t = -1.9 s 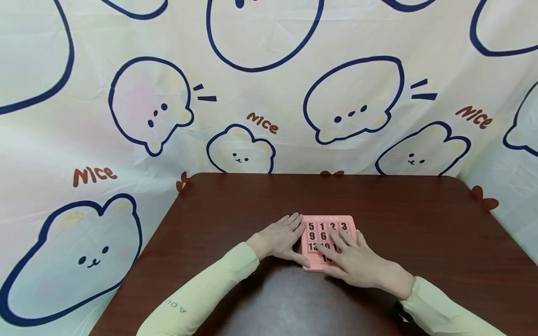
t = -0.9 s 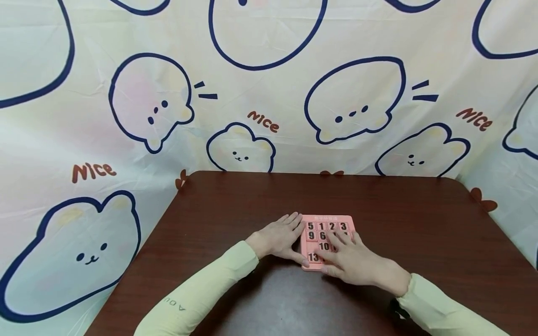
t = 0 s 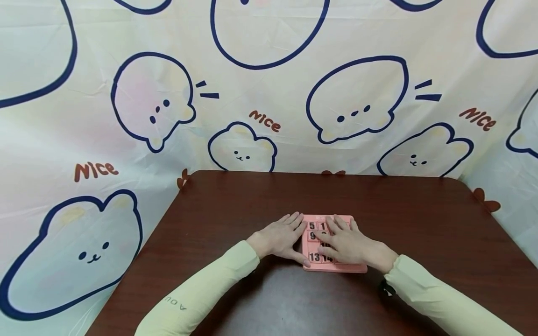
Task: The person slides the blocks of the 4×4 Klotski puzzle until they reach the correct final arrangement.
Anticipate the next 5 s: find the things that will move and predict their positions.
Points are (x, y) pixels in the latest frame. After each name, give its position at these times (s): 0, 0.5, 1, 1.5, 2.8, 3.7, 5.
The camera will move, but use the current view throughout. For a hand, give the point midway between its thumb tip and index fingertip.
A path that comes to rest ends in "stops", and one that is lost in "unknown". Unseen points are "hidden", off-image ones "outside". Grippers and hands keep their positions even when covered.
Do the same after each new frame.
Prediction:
right hand: (311, 241) (312, 253) (311, 236) (310, 232) (319, 234) (312, 233) (316, 234)

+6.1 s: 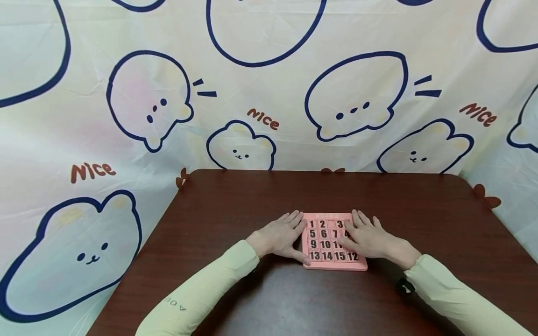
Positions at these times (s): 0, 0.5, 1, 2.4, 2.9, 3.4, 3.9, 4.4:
pink number 8 tile: (349, 245) (349, 245) (349, 245) (349, 245) (349, 243) (347, 234) stops
right hand: (336, 230) (332, 230) (341, 245) (342, 246) (341, 254) (339, 244) (345, 258) (344, 266)

